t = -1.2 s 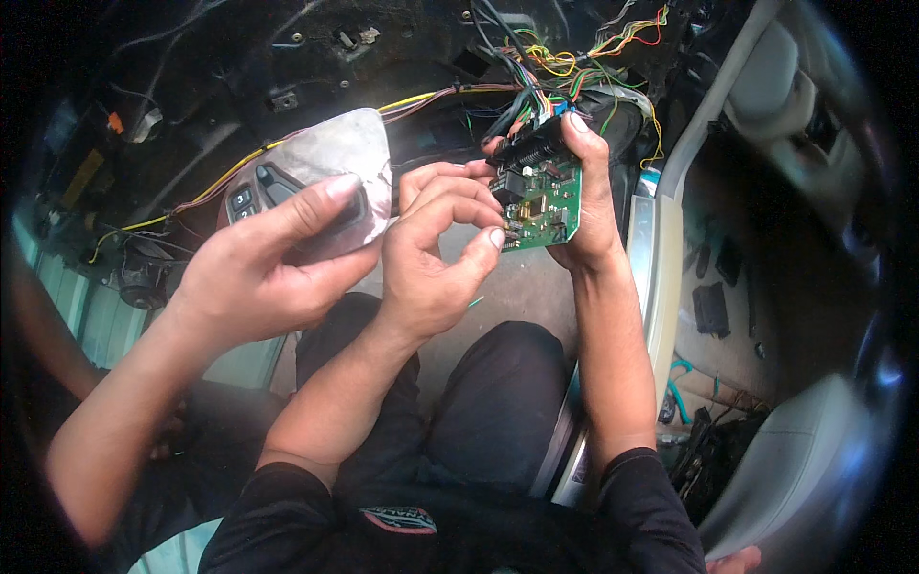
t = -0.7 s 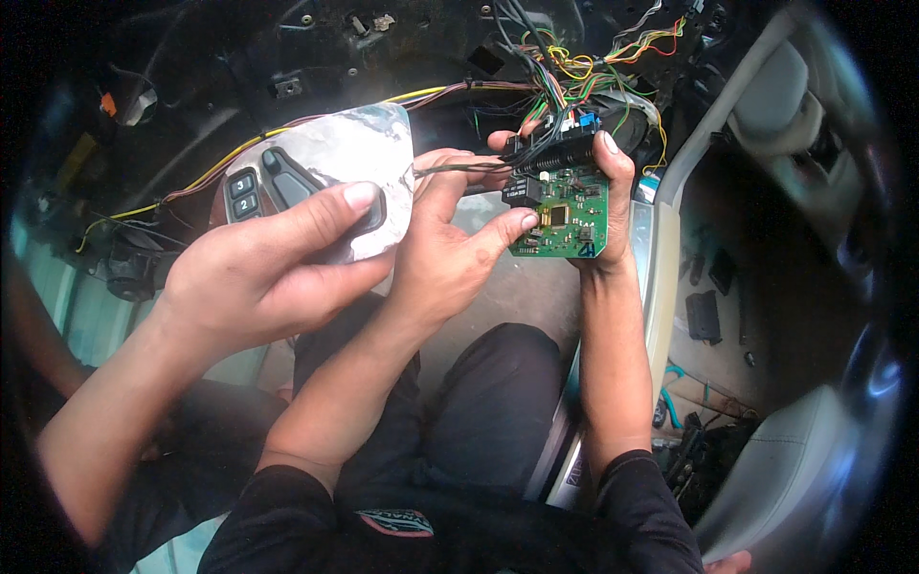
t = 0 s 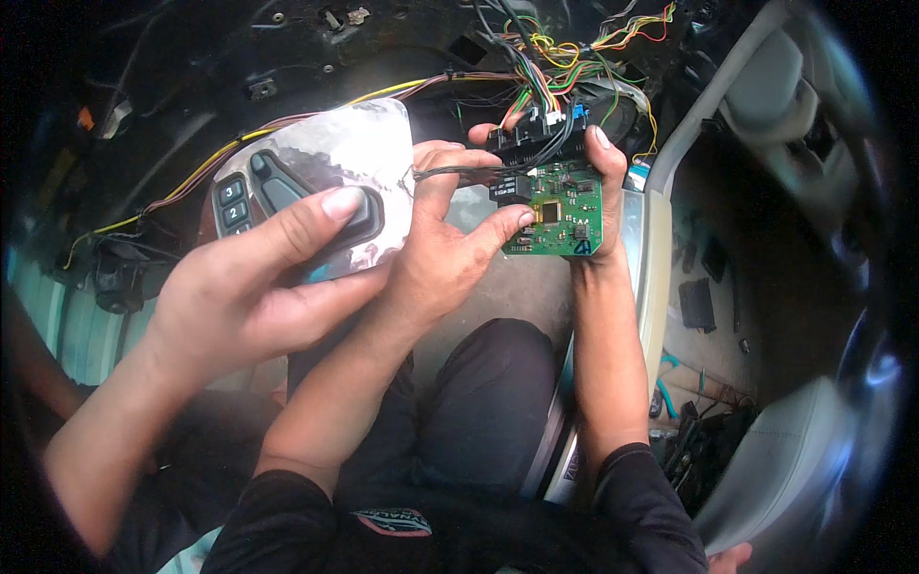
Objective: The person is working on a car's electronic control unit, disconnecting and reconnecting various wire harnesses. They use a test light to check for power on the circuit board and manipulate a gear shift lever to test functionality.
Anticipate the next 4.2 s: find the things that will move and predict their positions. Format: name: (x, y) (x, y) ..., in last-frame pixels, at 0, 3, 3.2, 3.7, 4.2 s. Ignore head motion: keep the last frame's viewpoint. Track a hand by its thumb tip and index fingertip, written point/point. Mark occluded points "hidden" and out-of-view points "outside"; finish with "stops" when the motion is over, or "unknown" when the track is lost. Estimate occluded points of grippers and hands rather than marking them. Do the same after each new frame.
green circuit board with black connector: (550, 195) hidden hidden (502, 212) (520, 198)
left hand: (528, 216)/(497, 161) (379, 246)/(375, 230) (394, 274)/(386, 261) (421, 326)/(421, 319) (430, 291)/(426, 280)
right hand: (597, 120)/(516, 116) (494, 153)/(451, 147) (504, 144)/(450, 134) (511, 149)/(468, 134) (563, 138)/(496, 114)

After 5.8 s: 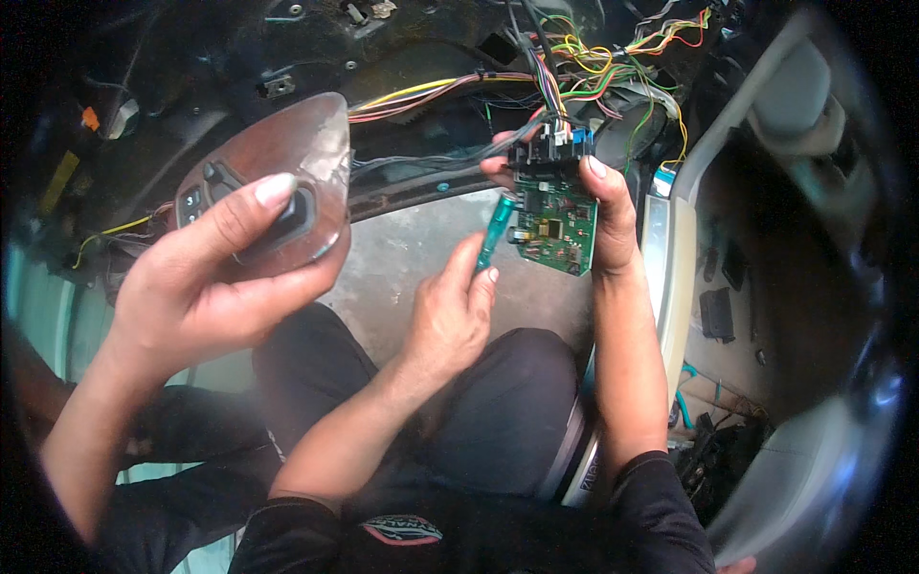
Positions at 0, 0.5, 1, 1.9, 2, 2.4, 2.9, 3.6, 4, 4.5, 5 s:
green circuit board with black connector: (553, 210) (556, 212) (561, 210) (503, 179) (520, 190) (450, 160) (443, 163) (553, 205) (548, 206) (552, 207) (556, 209)
teal test light screwdriver: (492, 240) (449, 183) (456, 188) (434, 206) (430, 193) (436, 202) (436, 211) (463, 212) (446, 222) (484, 235) (481, 232)
left hand: (478, 260)/(465, 224) (445, 229)/(440, 193) (449, 234)/(448, 213) (428, 254)/(436, 254) (423, 250)/(426, 242) (421, 233)/(417, 216) (429, 255)/(424, 237) (454, 260)/(448, 247) (438, 264)/(435, 240) (446, 280)/(451, 255) (463, 278)/(457, 252)
right hand: (592, 155)/(526, 128) (597, 166)/(530, 131) (621, 178)/(535, 115) (548, 130)/(495, 116) (559, 127)/(511, 126) (454, 133)/(453, 90) (460, 135)/(450, 102) (581, 159)/(525, 115) (589, 170)/(526, 124) unknown

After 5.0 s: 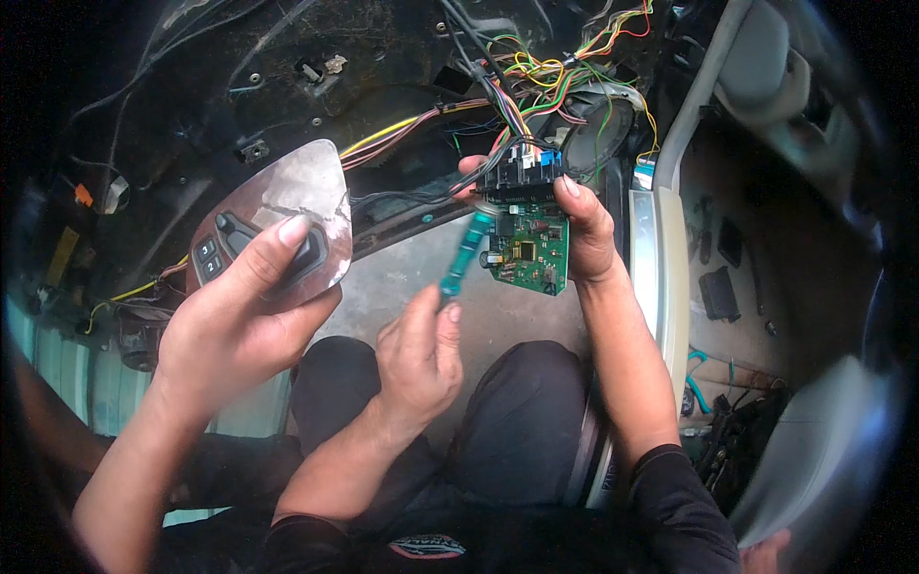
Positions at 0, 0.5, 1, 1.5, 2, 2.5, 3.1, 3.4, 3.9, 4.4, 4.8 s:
green circuit board with black connector: (527, 230) (526, 229) (542, 219) (543, 218) (544, 220) (546, 221) (537, 228) (539, 224) (544, 226) (536, 228) (529, 225)
teal test light screwdriver: (462, 261) (472, 258) (487, 270) (483, 270) (486, 267) (486, 270) (480, 269) (478, 273) (485, 273) (460, 273) (459, 275)
left hand: (453, 307)/(443, 284) (455, 302)/(444, 278) (462, 317)/(455, 289) (466, 319)/(461, 289) (470, 316)/(462, 283) (472, 319)/(463, 291) (454, 311)/(445, 285) (433, 309)/(436, 282) (437, 310)/(442, 277) (426, 310)/(423, 281) (420, 314)/(423, 282)
right hand: (563, 180)/(494, 151) (567, 177)/(486, 147) (610, 155)/(498, 136) (611, 154)/(497, 131) (610, 157)/(502, 130) (618, 156)/(499, 133) (607, 166)/(495, 138) (595, 170)/(503, 142) (605, 177)/(507, 145) (587, 185)/(498, 154) (575, 175)/(491, 142)

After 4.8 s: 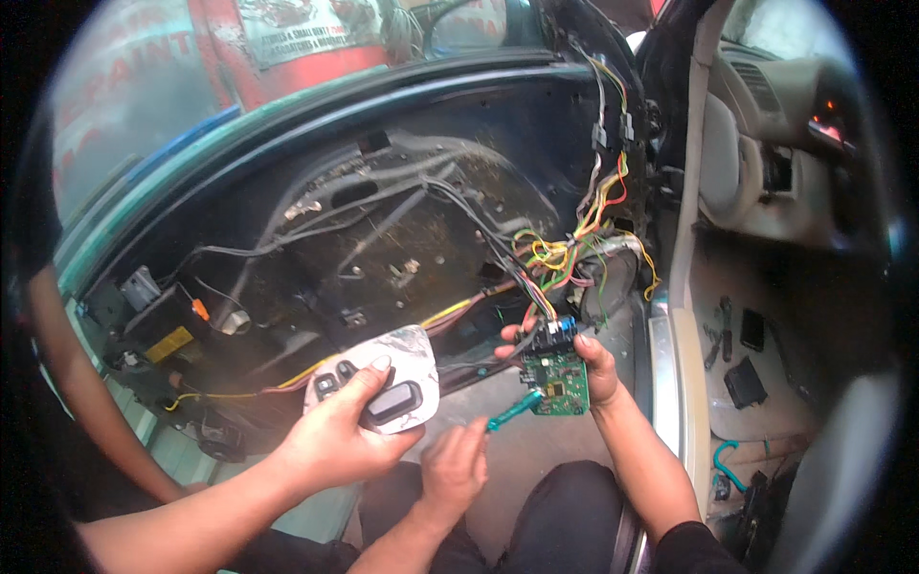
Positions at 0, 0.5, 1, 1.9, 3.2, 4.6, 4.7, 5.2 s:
teal test light screwdriver: (510, 413) (453, 381) (477, 377) (492, 397) (475, 386) (464, 384) (460, 389) (459, 393)
left hand: (481, 442)/(483, 419) (483, 417)/(491, 410) (483, 412)/(492, 412) (497, 428)/(504, 418) (509, 383)/(512, 376) (511, 385)/(521, 377) (509, 389)/(520, 379) (508, 393)/(520, 386)
right hand: (582, 335)/(526, 318) (591, 328)/(526, 316) (606, 322)/(535, 315) (606, 318)/(530, 312) (612, 312)/(533, 314) (617, 313)/(530, 314) (609, 319)/(527, 317) (594, 326)/(527, 321)

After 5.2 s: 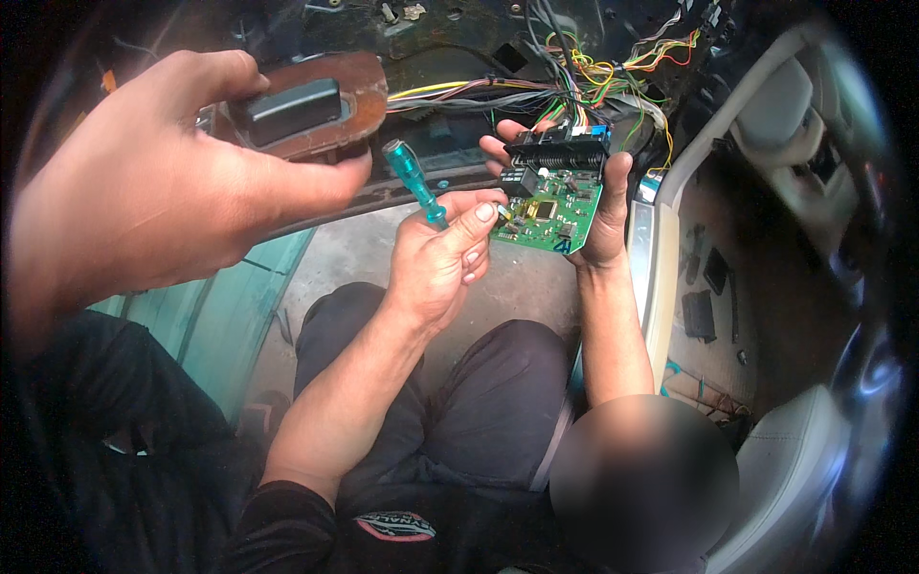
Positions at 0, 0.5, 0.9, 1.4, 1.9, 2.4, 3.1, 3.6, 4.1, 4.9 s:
green circuit board with black connector: (549, 195) (553, 197) (546, 197) (554, 197) (555, 198) (545, 197) (553, 200) (595, 195) (603, 193) (604, 192)
teal test light screwdriver: (419, 189) (435, 187) (427, 193) (435, 194) (464, 266) (450, 255) (479, 343) (512, 379) (505, 362) (502, 358)
left hand: (487, 203)/(502, 200) (484, 196)/(502, 235) (477, 202)/(493, 233) (503, 214)/(501, 194) (510, 239)/(507, 221) (499, 227)/(498, 211) (469, 276)/(501, 251) (480, 361)/(485, 354) (474, 352)/(475, 344) (471, 351)/(470, 345)
right hand: (632, 155)/(539, 120) (629, 157)/(547, 120) (620, 158)/(541, 121) (628, 156)/(545, 118) (623, 164)/(550, 121) (610, 164)/(538, 124) (616, 162)/(532, 120) (660, 144)/(564, 111) (665, 145)/(573, 108) (664, 146)/(575, 106)

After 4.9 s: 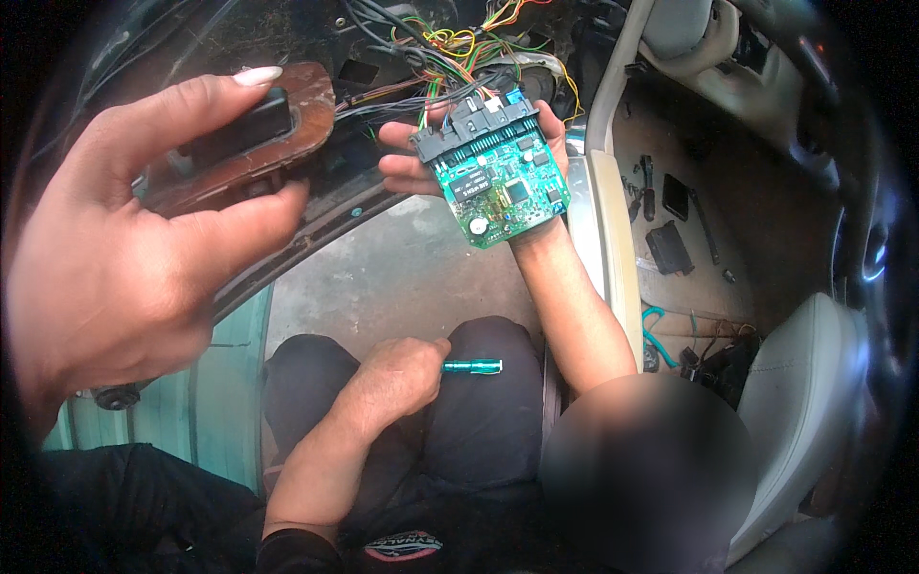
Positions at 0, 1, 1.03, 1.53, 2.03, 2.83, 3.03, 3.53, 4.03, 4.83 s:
green circuit board with black connector: (497, 174) (495, 173) (495, 173) (494, 173) (491, 174) (490, 175) (488, 173) (482, 180) (456, 191) (424, 202)
teal test light screwdriver: (467, 366) (467, 364) (467, 364) (466, 363) (465, 364) (467, 347) (443, 324) (395, 262) (395, 282) (386, 273)
left hand: (433, 369)/(431, 362) (434, 366)/(433, 356) (434, 366)/(433, 356) (431, 366)/(430, 357) (433, 366)/(431, 358) (436, 366)/(435, 355) (422, 353)/(423, 337) (372, 277)/(367, 276) (373, 293)/(368, 291) (369, 285)/(360, 283)

